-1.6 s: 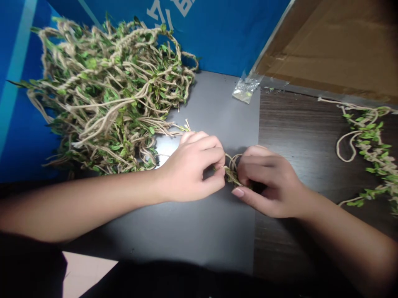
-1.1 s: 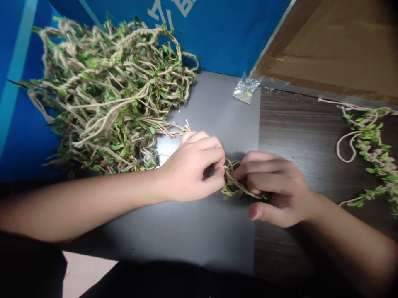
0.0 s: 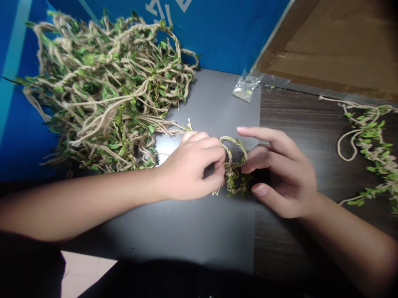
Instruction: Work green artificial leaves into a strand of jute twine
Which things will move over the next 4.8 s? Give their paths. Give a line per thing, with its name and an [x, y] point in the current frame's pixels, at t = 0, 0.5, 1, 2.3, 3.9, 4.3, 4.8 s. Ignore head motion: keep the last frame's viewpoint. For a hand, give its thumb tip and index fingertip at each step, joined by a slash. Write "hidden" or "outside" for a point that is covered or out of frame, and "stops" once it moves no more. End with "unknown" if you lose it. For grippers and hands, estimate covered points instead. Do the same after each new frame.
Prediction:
jute twine strand with green leaves: [234, 170] [231, 172] [230, 172] [230, 170] [252, 150] [259, 158] [232, 174]
left hand: [219, 169]/[216, 172] [221, 169]/[218, 172] [221, 169]/[218, 172] [219, 163]/[215, 169] [217, 166]/[210, 173] [216, 165]/[219, 164] [226, 170]/[232, 169]
right hand: [252, 186]/[247, 177] [235, 174]/[230, 167] [233, 174]/[227, 168] [235, 169]/[233, 168] unknown

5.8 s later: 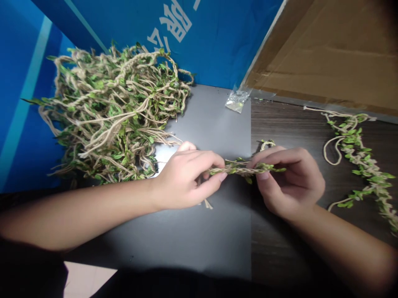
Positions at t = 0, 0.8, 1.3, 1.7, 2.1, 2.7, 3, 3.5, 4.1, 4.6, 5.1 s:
jute twine strand with green leaves: [239, 168] [248, 163] [244, 170] [235, 169] [227, 171] [228, 173] [227, 174] [225, 170] [224, 174] [225, 176] [223, 177]
left hand: [224, 176]/[221, 173] [219, 167]/[210, 171] [208, 159]/[213, 156] [222, 196]/[229, 186] [226, 191]/[227, 183] [224, 177]/[226, 173] [228, 182]/[225, 172] [226, 175]/[221, 175] [224, 174]/[222, 167] [223, 179]/[221, 177] [218, 180]/[217, 179]
right hand: [256, 174]/[263, 168] [296, 162]/[303, 158] unknown

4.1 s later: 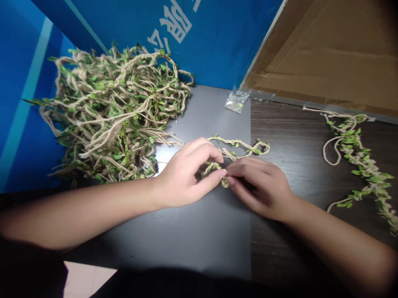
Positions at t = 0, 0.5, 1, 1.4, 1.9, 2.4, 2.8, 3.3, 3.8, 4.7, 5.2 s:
left hand: [224, 174]/[221, 167] [222, 179]/[220, 177] [217, 180]/[217, 179] [217, 180]/[215, 182] [216, 181]/[217, 178] [216, 179]/[218, 178] [215, 178]/[216, 177] [216, 179]/[215, 178] [218, 181]/[218, 180] [218, 178]/[221, 180] [219, 174]/[220, 176]

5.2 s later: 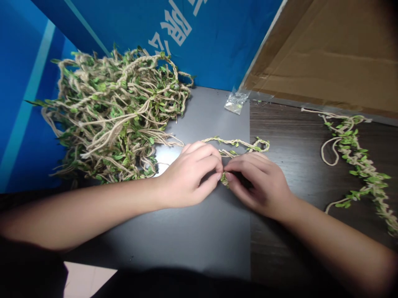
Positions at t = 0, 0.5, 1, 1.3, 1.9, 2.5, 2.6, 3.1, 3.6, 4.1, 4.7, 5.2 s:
right hand: [229, 177]/[227, 176] [228, 180]/[227, 175] [227, 182]/[229, 184] [227, 181]/[228, 181] [229, 179]/[228, 180] [226, 181]/[226, 181] stops

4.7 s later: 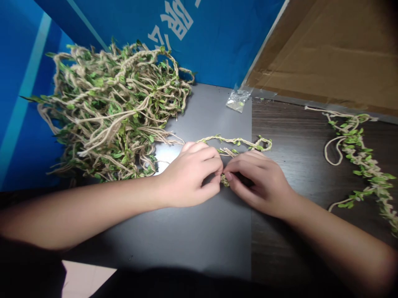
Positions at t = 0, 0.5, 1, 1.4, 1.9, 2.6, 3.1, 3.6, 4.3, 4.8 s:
left hand: [218, 176]/[217, 178] [217, 176]/[217, 178] [218, 177]/[217, 178] [218, 176]/[217, 178] [219, 176]/[217, 178] [219, 176]/[217, 178] [219, 176]/[217, 178] [219, 176]/[217, 179] [219, 176]/[217, 178] [218, 173]/[221, 170]

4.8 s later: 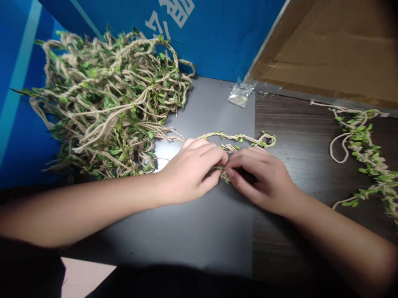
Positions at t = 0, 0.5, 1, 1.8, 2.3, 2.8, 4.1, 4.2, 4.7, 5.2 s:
jute twine strand with green leaves: [225, 173] [221, 163] [230, 170] [229, 163] [228, 167] [227, 170] [226, 171] stops
left hand: [219, 170]/[222, 167] [213, 157]/[227, 152] [227, 176]/[225, 172] [223, 169]/[222, 167] [222, 171]/[221, 170] [222, 172]/[218, 168] [218, 169]/[217, 173] stops
right hand: [231, 175]/[228, 174] [229, 174]/[229, 173] [236, 171]/[236, 174] [244, 166]/[226, 158] [231, 178]/[227, 171] [232, 179]/[232, 178] [231, 180]/[233, 177] [229, 180]/[230, 175] [233, 181]/[237, 181] [231, 183]/[232, 181]

